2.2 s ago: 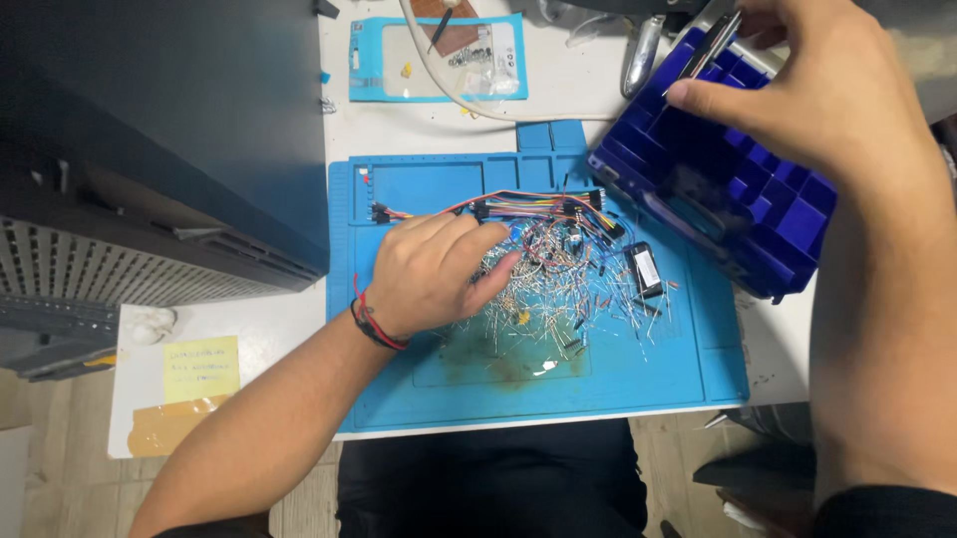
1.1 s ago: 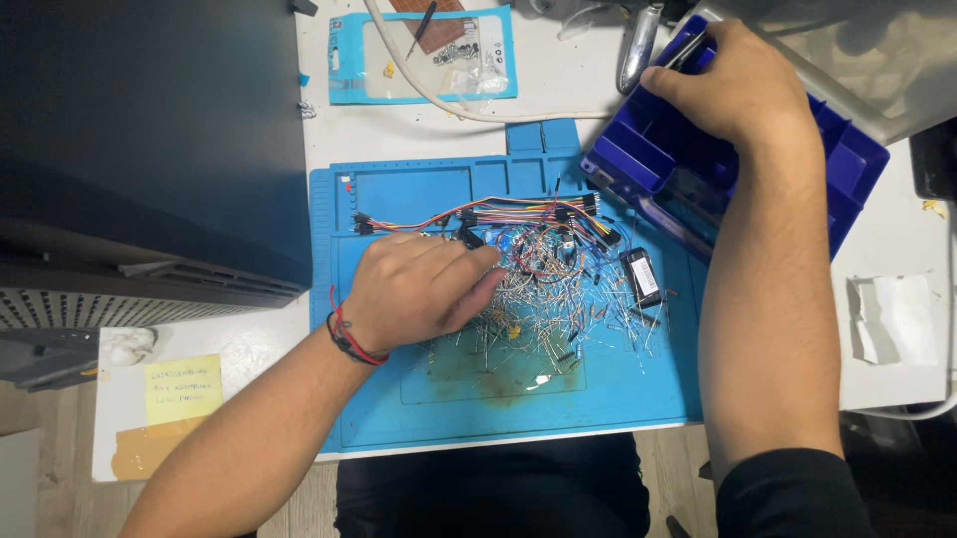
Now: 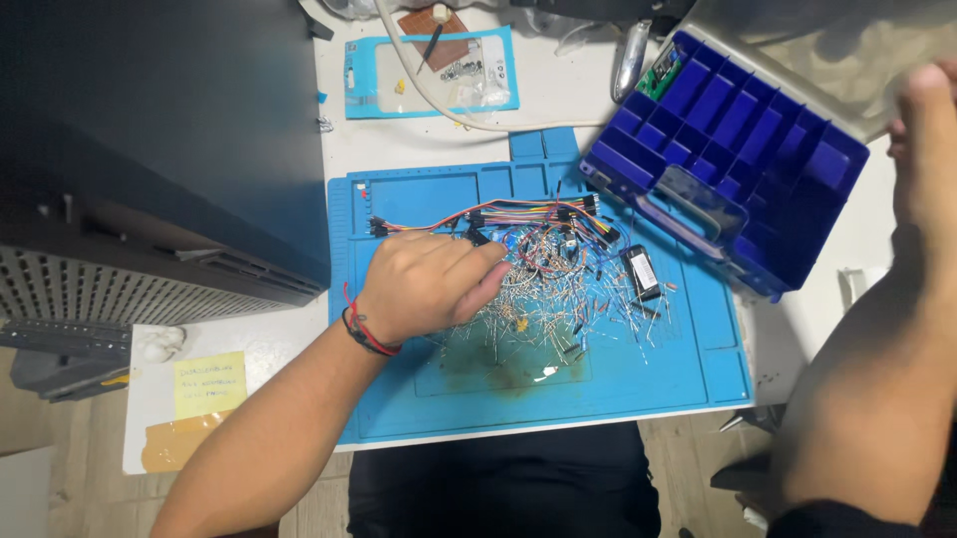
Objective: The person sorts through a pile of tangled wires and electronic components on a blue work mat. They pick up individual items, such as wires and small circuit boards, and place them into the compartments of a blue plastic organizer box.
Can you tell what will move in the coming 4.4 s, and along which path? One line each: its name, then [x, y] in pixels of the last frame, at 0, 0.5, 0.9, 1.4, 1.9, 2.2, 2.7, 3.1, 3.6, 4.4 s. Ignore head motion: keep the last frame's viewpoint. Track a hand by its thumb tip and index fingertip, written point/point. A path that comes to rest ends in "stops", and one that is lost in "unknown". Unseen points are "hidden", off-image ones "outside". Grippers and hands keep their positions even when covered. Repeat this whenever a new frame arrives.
blue plastic organizer box: [725, 160] [724, 158] [723, 157] [715, 155] [711, 156] [710, 155] [709, 162] [702, 163] [700, 171] [696, 170]
multicolored jumper wire bundle: [496, 212] [496, 212] [511, 213] [507, 229] [513, 222] [511, 226] [511, 235] stops
left hand: [504, 262]/[494, 254] [525, 278]/[504, 241] [526, 276]/[508, 210] [479, 247]/[515, 225] [498, 252]/[524, 221] [479, 265]/[521, 229] [473, 265]/[523, 237] [480, 267]/[521, 233] [505, 263]/[518, 229] [500, 264]/[516, 230]
right hand: [922, 79]/[922, 62] [825, 168]/[849, 148] [827, 188]/[835, 161] [825, 178]/[848, 139] [822, 175]/[839, 140] [819, 177]/[825, 151] [822, 192]/[823, 169] [847, 176]/[855, 148] [803, 170]/[859, 143] [805, 182]/[838, 141]

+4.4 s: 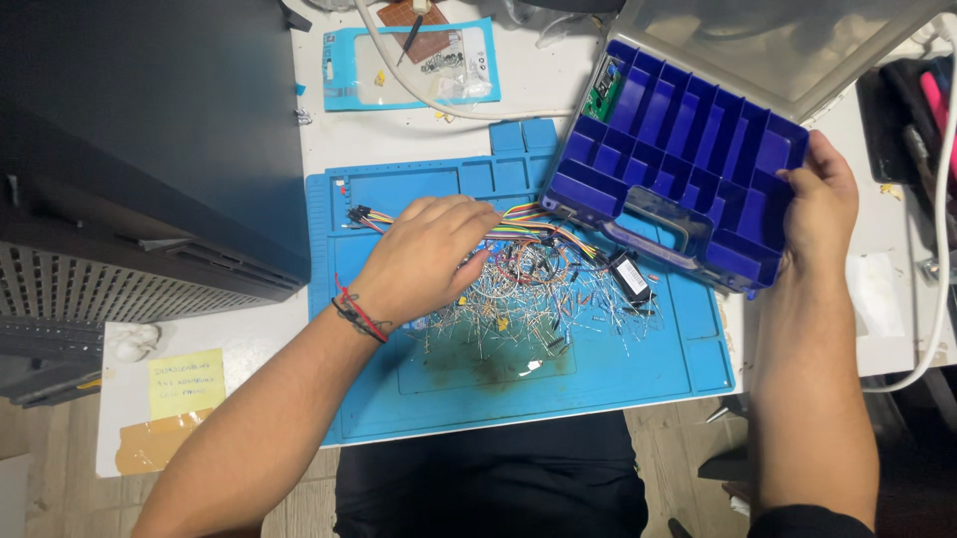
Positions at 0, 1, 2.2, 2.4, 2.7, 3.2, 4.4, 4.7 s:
blue plastic organizer box: [676, 161] [673, 152] [643, 133] [636, 124] [634, 124] [638, 123] [629, 126] [629, 126]
multicolored jumper wire bundle: [498, 224] [521, 230] [521, 230] [521, 230] [521, 230] [521, 230] [494, 229] [496, 229]
left hand: [482, 256]/[497, 222] [552, 208]/[541, 204] [522, 199]/[540, 161] [516, 204]/[536, 168] [517, 204]/[535, 168] [511, 216]/[522, 165] [515, 220]/[490, 225] [503, 216]/[492, 221]
right hand: [782, 174]/[814, 133] [770, 152]/[800, 104] [780, 55]/[792, 29] outside/[806, 16] outside [824, 27]/outside [610, 163]/[604, 164] [604, 162]/[596, 151]

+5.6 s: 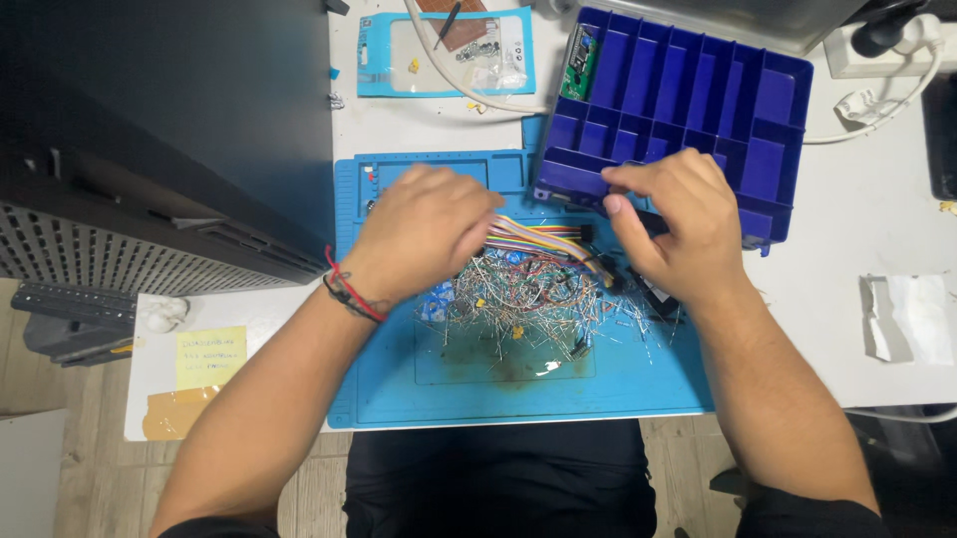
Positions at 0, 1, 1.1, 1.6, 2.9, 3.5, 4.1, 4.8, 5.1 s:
multicolored jumper wire bundle: [501, 230] [492, 228] [496, 223] [507, 219] [478, 224] stops
thin green wire: hidden [546, 247] [556, 231] [623, 208] [596, 244] [497, 216] [565, 261] [576, 254] [539, 260]
left hand: [492, 220]/[490, 212] [532, 276]/[526, 258] [528, 258]/[538, 246] [538, 261]/[544, 260] [564, 340]/[583, 332] [489, 222]/[501, 205] [511, 233]/[536, 223] [540, 301]/[554, 313] [532, 277]/[549, 262]
right hand: [608, 194]/[602, 175] [558, 241]/[555, 236] [585, 218]/[578, 213] [697, 174]/[686, 170] [617, 186]/[616, 180] [522, 257]/[527, 262] [608, 281]/[607, 282] [608, 196]/[603, 194] [547, 235]/[546, 241]

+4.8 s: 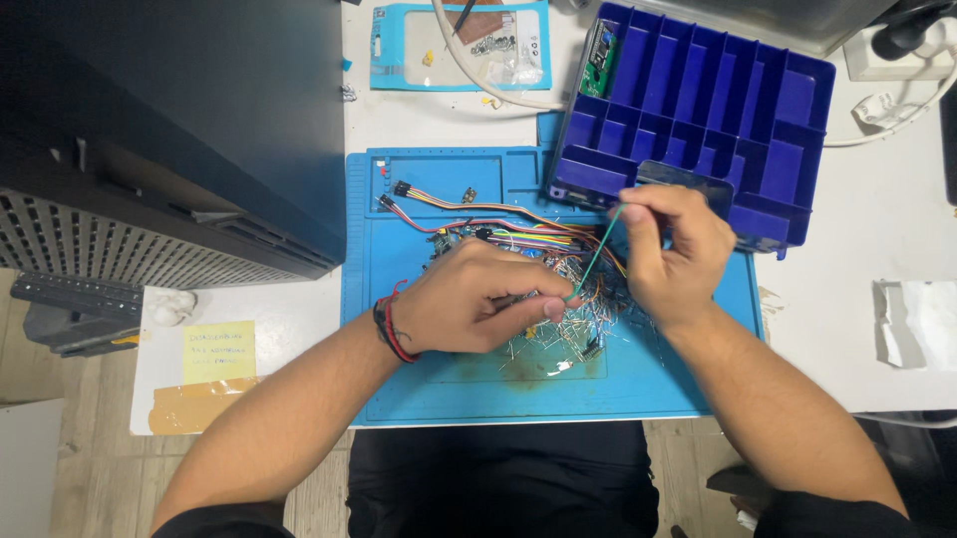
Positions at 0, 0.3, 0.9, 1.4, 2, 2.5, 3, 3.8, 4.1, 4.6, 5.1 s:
thin green wire: [597, 254] [558, 260] [562, 257] [566, 289] [570, 267] [566, 259] [566, 254] [562, 240] [563, 243] [565, 243] [615, 140]
left hand: [560, 301]/[574, 315] [552, 277]/[572, 262] [550, 272]/[554, 270] [557, 294]/[568, 293] [552, 262]/[569, 261] [552, 256]/[559, 252] [557, 252]/[557, 252] [545, 235]/[557, 225] [545, 240]/[556, 233] [553, 246]/[567, 234] [541, 230]/[544, 203]
right hand: [630, 196]/[624, 194] [564, 234]/[563, 240] [560, 258]/[560, 252] [566, 287]/[566, 282] [581, 263]/[572, 254] [574, 252]/[573, 253] [560, 261]/[571, 248] [569, 245]/[574, 248] [566, 259]/[577, 253] [566, 233]/[567, 235] [629, 132]/[629, 121]

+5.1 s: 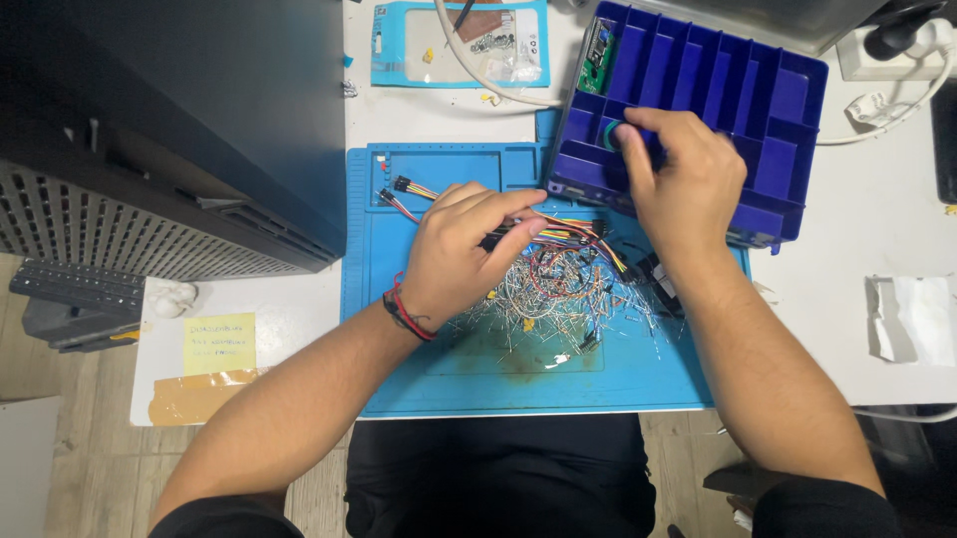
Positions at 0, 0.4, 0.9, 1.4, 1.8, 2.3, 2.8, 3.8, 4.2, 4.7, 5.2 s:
thin white wire: hidden hidden hidden [499, 235] [532, 229] [536, 244] [504, 200] [515, 211] [541, 213] [555, 248] [561, 250]
left hand: [539, 222]/[542, 196] [502, 201]/[523, 183] [458, 192]/[478, 182] [483, 219]/[460, 235] [512, 209]/[510, 213] [523, 235]/[544, 246] [463, 167]/[486, 139] [511, 231]/[546, 212] [537, 225]/[559, 195] [544, 252]/[558, 257] [554, 253]/[562, 235]
right hand: [625, 128]/[625, 117] [658, 155]/[638, 98] [608, 158]/[616, 94] [597, 208]/[587, 182] [540, 274]/[548, 213] [562, 237]/[560, 237] [541, 259]/[543, 257] [548, 253]/[552, 254] [564, 247]/[562, 241] [557, 244]/[557, 234] [567, 251]/[563, 247]

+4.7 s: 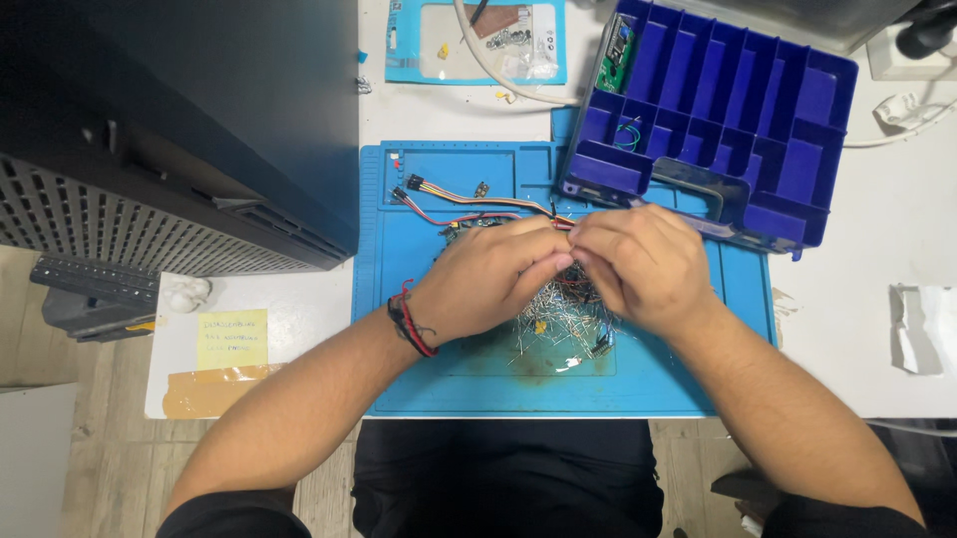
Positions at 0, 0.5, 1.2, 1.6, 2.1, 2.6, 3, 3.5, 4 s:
left hand: [560, 255]/[574, 261] [570, 257]/[579, 238] [557, 251]/[578, 241] [562, 256]/[581, 246] [562, 250]/[577, 243] [566, 255]/[580, 252] [566, 247]/[575, 241] [565, 248]/[574, 242] [570, 264]/[576, 251]
right hand: [573, 248]/[574, 237] [583, 254]/[579, 250] [587, 242]/[581, 245] [592, 233]/[589, 233] [578, 253]/[579, 244] [574, 265]/[581, 271] [590, 237]/[596, 243] [605, 238]/[610, 248] [588, 245]/[586, 250]

